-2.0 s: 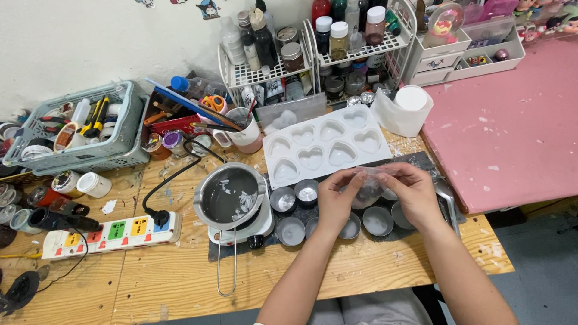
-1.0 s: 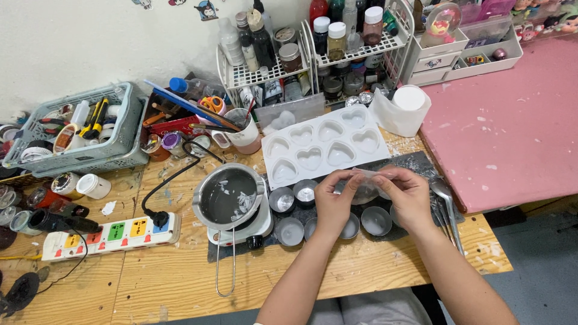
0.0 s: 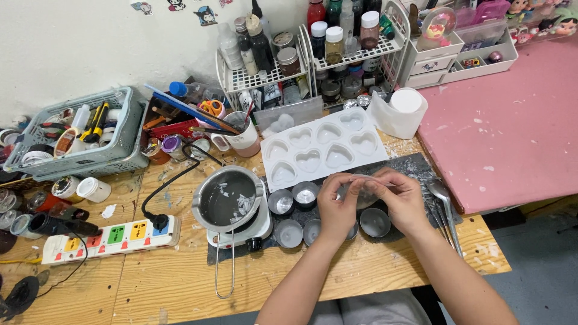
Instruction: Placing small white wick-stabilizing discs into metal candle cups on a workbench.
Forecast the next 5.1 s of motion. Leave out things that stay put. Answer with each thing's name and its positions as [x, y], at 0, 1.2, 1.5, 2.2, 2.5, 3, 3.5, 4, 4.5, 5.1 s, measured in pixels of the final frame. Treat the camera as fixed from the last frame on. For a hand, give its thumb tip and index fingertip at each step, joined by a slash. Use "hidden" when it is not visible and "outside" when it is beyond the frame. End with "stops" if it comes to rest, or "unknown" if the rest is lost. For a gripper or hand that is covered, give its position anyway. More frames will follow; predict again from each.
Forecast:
clear zip bag of beads: [365, 190] [367, 188] [363, 186] [400, 134] [412, 131] [366, 171] [344, 174] [346, 184] [346, 192] [350, 193]
left hand: [361, 180]/[357, 180] [354, 178]/[356, 181] [349, 177]/[353, 177] [345, 169]/[339, 152] [362, 177]/[363, 167] [348, 171]/[357, 167] [331, 171]/[338, 172] [345, 176]/[344, 187] [348, 184]/[346, 194] [350, 186]/[348, 196]
right hand: [371, 186]/[370, 185] [387, 174]/[380, 175] [383, 176]/[375, 172] [405, 154]/[413, 143] [429, 137]/[436, 134] [382, 173]/[388, 168] [364, 189]/[367, 184] [346, 190]/[345, 197] [347, 203]/[350, 208] [352, 199]/[349, 205]

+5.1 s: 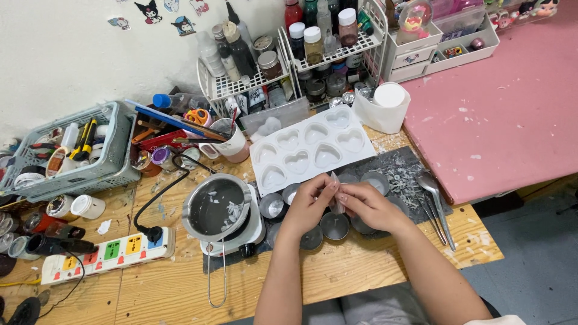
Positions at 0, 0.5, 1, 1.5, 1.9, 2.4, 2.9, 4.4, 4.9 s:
clear zip bag of beads: [336, 191] [341, 184] [340, 182] [336, 179] [337, 178] [342, 181] stops
left hand: [336, 185]/[335, 195] [359, 208]/[339, 162] [355, 199]/[340, 164] [354, 194]/[334, 159] [356, 192]/[333, 158] [338, 177]/[334, 164] [335, 174]/[332, 174] [327, 172]/[331, 173] [340, 176]/[336, 171]
right hand: [339, 197]/[337, 204] [355, 180]/[347, 185] [365, 127]/[359, 115] [367, 126]/[374, 120] [347, 180]/[340, 163] [353, 175]/[350, 168] [347, 178]/[347, 177] [351, 172]/[347, 170] [349, 170]/[346, 173]

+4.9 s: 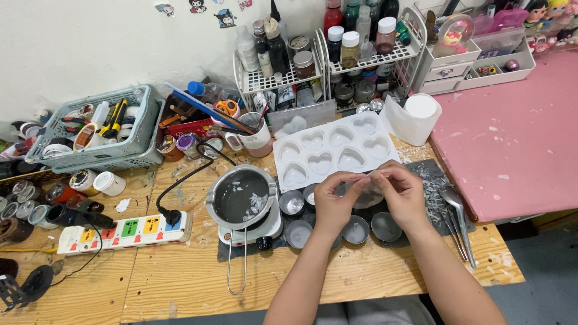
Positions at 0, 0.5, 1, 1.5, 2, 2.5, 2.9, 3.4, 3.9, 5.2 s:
clear zip bag of beads: [368, 190] [367, 181] [417, 137] stops
metal spoon: [458, 210] [458, 210] [458, 210] [458, 210] [444, 201] [454, 195] [384, 230] [320, 248] [317, 257] [339, 268]
metal candle cup: [335, 238] [335, 238] [335, 238] [335, 238] [335, 238] [335, 238] [335, 238] [335, 238] [335, 238] [338, 221]
left hand: [366, 182]/[362, 177] [358, 178]/[334, 149] [378, 179]/[376, 171] [353, 218]/[349, 206] [365, 241]/[350, 205] [367, 244]/[351, 202] [335, 249]/[321, 221] [312, 252]/[306, 236] [309, 248]/[305, 243] [321, 199]/[346, 208]
right hand: [374, 178]/[371, 180] [370, 190]/[370, 176] [427, 146]/[436, 138] [456, 168]/[461, 158] [452, 210]/[464, 199] [471, 202]/[474, 196] [397, 234]/[392, 227] [340, 256]/[341, 236] [345, 255]/[342, 245] [344, 245]/[366, 256]

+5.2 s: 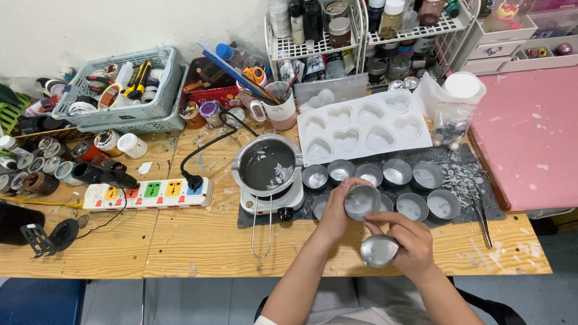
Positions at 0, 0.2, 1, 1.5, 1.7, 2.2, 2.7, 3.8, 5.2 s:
metal spoon: [383, 250] [375, 253] [354, 238] [444, 163] [442, 156] [416, 149] [397, 151] [359, 170] [279, 155]
metal candle cup: [362, 202] [358, 210] [352, 211] stops
metal candle cup: [427, 175] [427, 175] [427, 175] [427, 175] [427, 175] [398, 165] [354, 164] [353, 170] hidden
left hand: [345, 178]/[370, 190] [333, 190]/[351, 187] [340, 211]/[339, 196] [412, 200]/[408, 170] [412, 198]/[408, 171] [375, 150]/[398, 158] [334, 146]/[360, 153] [336, 154]/[357, 160] [354, 161]/[352, 151]
right hand: [367, 227]/[389, 240] [364, 234]/[371, 233] [368, 235]/[362, 225] [436, 170]/[446, 161] [441, 168]/[446, 164] [410, 163]/[411, 158] [408, 158]/[405, 145] [382, 184]/[379, 179] [278, 162]/[301, 152]

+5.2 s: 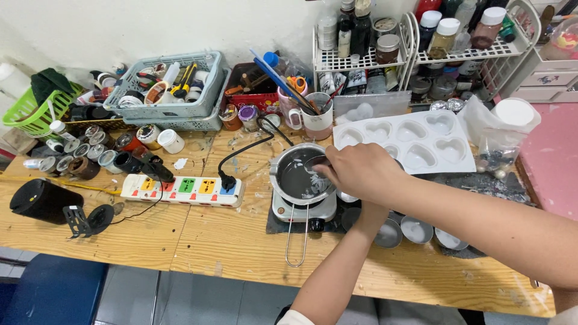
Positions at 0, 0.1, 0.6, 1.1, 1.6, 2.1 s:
metal spoon: [319, 163] [317, 162] [321, 157] [390, 175] [394, 178] [393, 186]
metal candle cup: hidden hidden hidden [382, 175] [384, 181] [390, 190]
left hand: [388, 178]/[386, 167] [382, 176]/[382, 166] [380, 180]/[386, 185] [359, 162]/[387, 161] [369, 161]/[392, 175] [376, 169]/[399, 180]
right hand: [318, 170]/[340, 162] [312, 171]/[342, 160] [324, 156]/[342, 148] [415, 184]/[415, 172] [417, 190]/[417, 186] [408, 200]/[411, 200]

